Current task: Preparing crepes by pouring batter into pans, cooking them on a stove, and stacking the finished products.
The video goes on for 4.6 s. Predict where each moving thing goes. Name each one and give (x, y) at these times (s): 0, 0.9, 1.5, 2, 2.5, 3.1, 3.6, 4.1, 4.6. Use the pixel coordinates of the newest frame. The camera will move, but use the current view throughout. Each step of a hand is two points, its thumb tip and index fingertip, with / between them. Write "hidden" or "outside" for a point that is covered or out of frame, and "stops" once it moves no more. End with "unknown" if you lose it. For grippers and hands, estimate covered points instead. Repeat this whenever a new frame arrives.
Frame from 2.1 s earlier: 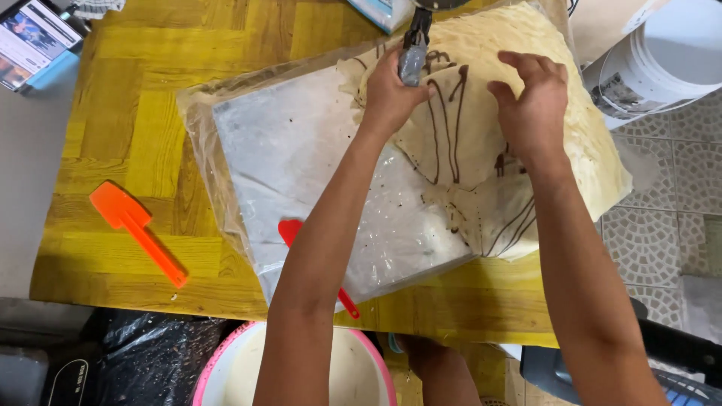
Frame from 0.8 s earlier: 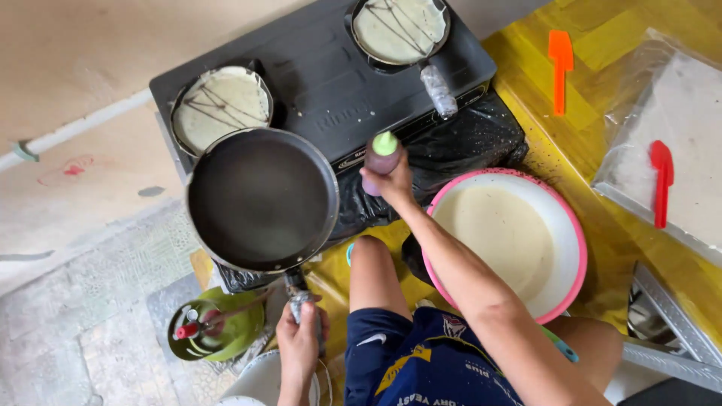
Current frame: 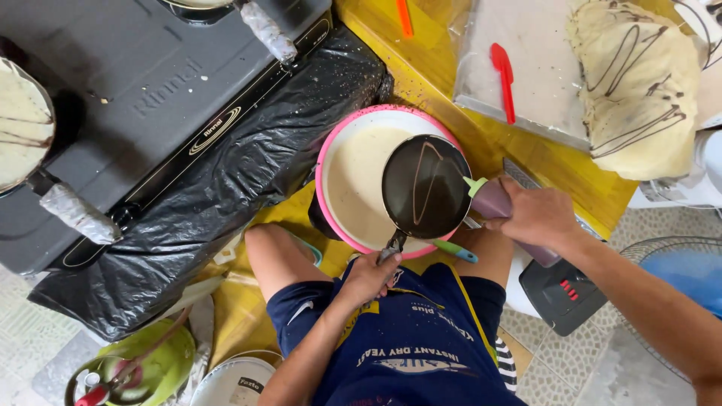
small black frying pan with wrapped handle: (426, 187) (108, 176) (372, 170) (379, 164) (353, 139) (399, 121) (431, 167) (445, 165) (409, 181)
chocolate squeeze bottle with green cap: (510, 214) (241, 133) stops
ladle with green handle: (449, 247) (453, 223) (454, 212) (465, 202) (453, 147) (437, 168) (472, 165) (487, 156) (438, 229)
left hand: (400, 255)/(394, 273) (228, 272)/(236, 279) (337, 240)/(318, 252) (346, 219)/(334, 238) (338, 205)/(344, 228) (382, 189)/(389, 211) (389, 230)/(380, 244) (397, 238)/(393, 254) (320, 234)/(328, 243)
right hand: (484, 238)/(494, 195) (260, 180)/(282, 126) (479, 221)/(478, 224) (524, 232)/(513, 211) (508, 185)/(493, 167) (495, 205)/(479, 185) (501, 214)/(506, 187) (513, 208)/(523, 185) (463, 252)/(463, 244)

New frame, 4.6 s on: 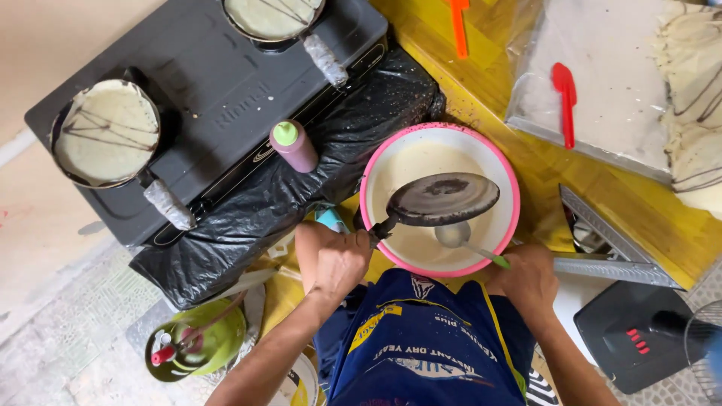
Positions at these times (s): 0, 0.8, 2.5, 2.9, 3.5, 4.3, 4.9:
small black frying pan with wrapped handle: (442, 198) (409, 171) outside (273, 9) stops
small black frying pan with wrapped handle: (273, 14) (273, 14) outside (562, 29) (157, 205) (490, 216) (231, 159)
chocolate squeeze bottle with green cap: (293, 145) (293, 145) (293, 145) (293, 145) (294, 143) (563, 280) (375, 152)
ladle with green handle: (476, 249) (487, 268) stops
left hand: (353, 240)/(359, 250) (393, 246)/(382, 258) (279, 56)/(306, 70) (428, 187)/(413, 168) (248, 287)/(248, 306) (449, 277)/(434, 293) (295, 264)/(296, 274)
right hand: (500, 276)/(502, 268) (418, 156)/(423, 143) outside (584, 151)/(539, 162) (282, 157)/(303, 118) (518, 276)/(548, 254) (363, 168)/(381, 127)

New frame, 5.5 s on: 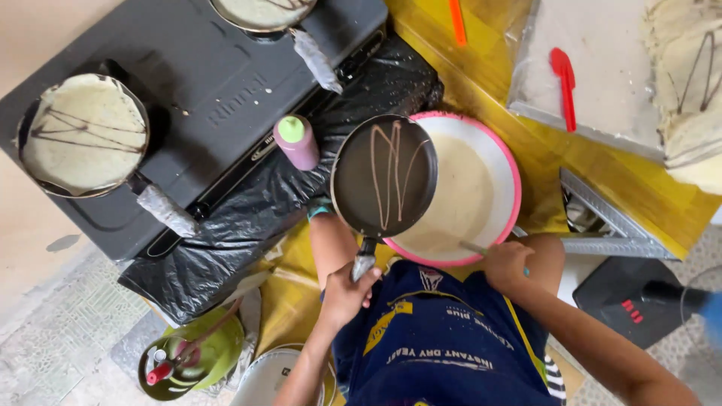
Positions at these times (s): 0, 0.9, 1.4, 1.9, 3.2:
small black frying pan with wrapped handle: (384, 176) (444, 169) (417, 151) (479, 147) (478, 188)
ladle with green handle: (479, 249) (521, 200) (516, 155) (512, 182) (497, 240)
left hand: (376, 271)/(374, 281) (404, 221)/(393, 245) (389, 220)/(397, 242) (439, 201)/(441, 227) (394, 240)/(381, 243)
right hand: (487, 254)/(493, 245) (583, 236)/(569, 208) (569, 197)/(554, 174) (563, 227)/(554, 202) (525, 260)/(524, 247)

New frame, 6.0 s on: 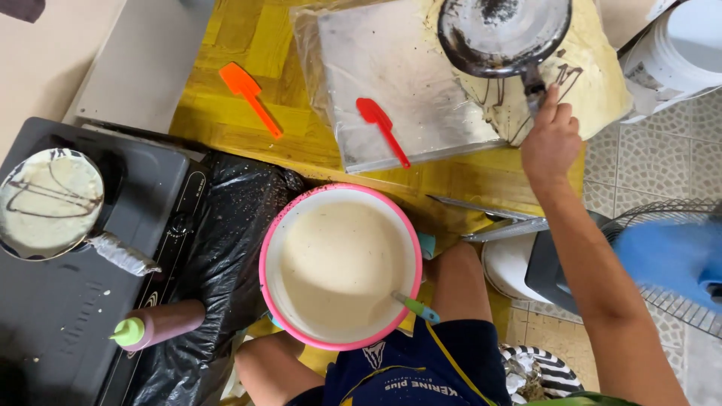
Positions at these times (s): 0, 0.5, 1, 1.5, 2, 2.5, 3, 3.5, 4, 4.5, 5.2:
small black frying pan with wrapped handle: (503, 25) (126, 316) outside (364, 295) (350, 276) outside (273, 305) (305, 274) (292, 264) (276, 264) (353, 275)
chocolate squeeze bottle with green cap: (160, 324) (167, 321) (174, 318) (400, 296) (441, 337) (160, 341) (148, 350) stops
ladle with green handle: (413, 306) (413, 306) (413, 306) (413, 306) (413, 306) (413, 306) (407, 304) (420, 283) (334, 298) (298, 295) (376, 272)
right hand: (538, 129)/(551, 90) (268, 349)/(280, 368) (162, 336)/(179, 286) (394, 329)/(401, 277) (412, 343)/(433, 302) (172, 357)/(172, 307) (432, 296)/(429, 284) (476, 268)/(471, 264) (420, 286)/(394, 278) (393, 285)/(362, 278) (437, 291)/(425, 265)

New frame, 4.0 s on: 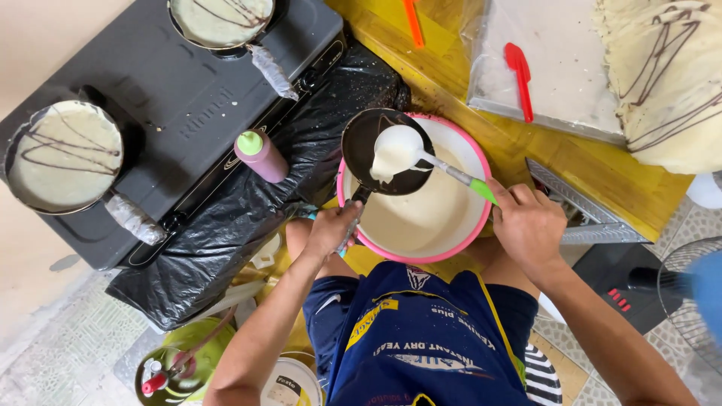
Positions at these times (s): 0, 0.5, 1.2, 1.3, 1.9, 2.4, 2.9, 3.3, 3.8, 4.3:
small black frying pan with wrapped handle: (221, 17) (221, 17) (221, 17) (221, 17) (221, 17) (221, 17) (221, 17) (221, 17) outside (548, 59)
small black frying pan with wrapped handle: (387, 151) (374, 144) (444, 177) (453, 176) (455, 164) (412, 164) (412, 174) (388, 161) (306, 25) (221, 5)
ladle with green handle: (447, 168) (439, 138) (477, 174) (484, 173) (494, 173) (471, 216) (454, 241) (472, 250) stops
left hand: (361, 206)/(358, 225) (365, 220)/(374, 236) (411, 214)/(400, 232) (412, 223)/(401, 238) (410, 238)/(401, 252) (360, 230)/(343, 237) (355, 230)/(349, 234) (369, 233)/(356, 239) (317, 121)/(323, 133) (248, 67)/(265, 80)
right hand: (507, 203)/(491, 184) (502, 178)/(484, 159) (514, 218)/(514, 192) (517, 218)/(520, 193) (544, 215)/(544, 193) (501, 241)/(501, 225) (472, 256)/(471, 245) (403, 160)/(414, 164) (293, 16)/(280, 30) (598, 157)/(558, 149)

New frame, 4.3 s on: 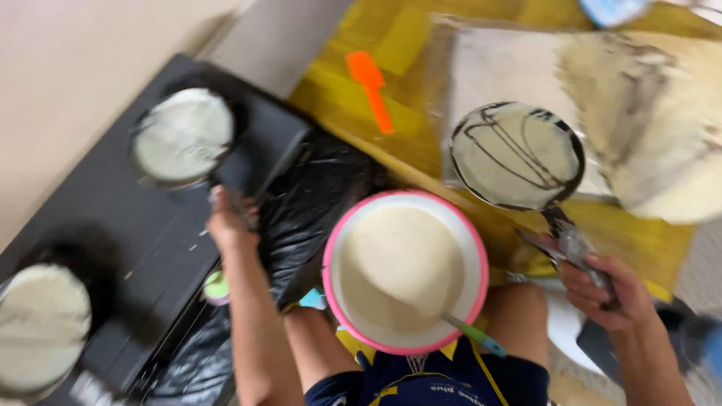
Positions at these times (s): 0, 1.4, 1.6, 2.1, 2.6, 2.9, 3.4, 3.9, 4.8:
small black frying pan with wrapped handle: (518, 156) (262, 230) (119, 347) (263, 304) (459, 292) (435, 281) (127, 369) (356, 291) (383, 263)
chocolate squeeze bottle with green cap: (217, 288) (217, 288) (217, 288) (349, 318) (539, 375) (534, 364) (256, 273) stops
ladle with green handle: (470, 332) (470, 332) (470, 332) (470, 332) (470, 332) (470, 332) (470, 332) (467, 322) (465, 315)
left hand: (218, 188)/(238, 194) (375, 339)/(361, 315) outside (297, 398)/outside (430, 373)/(423, 378) (410, 367)/(404, 385) outside (348, 385)/(345, 403) (361, 329)/(356, 345)
right hand: (590, 261)/(546, 243) (368, 318)/(342, 329) (277, 299)/(283, 272) (334, 318)/(351, 269) (505, 382)/(526, 330) (493, 360)/(518, 322) (251, 296)/(267, 250) (484, 320)/(488, 311) (528, 333)/(521, 311)

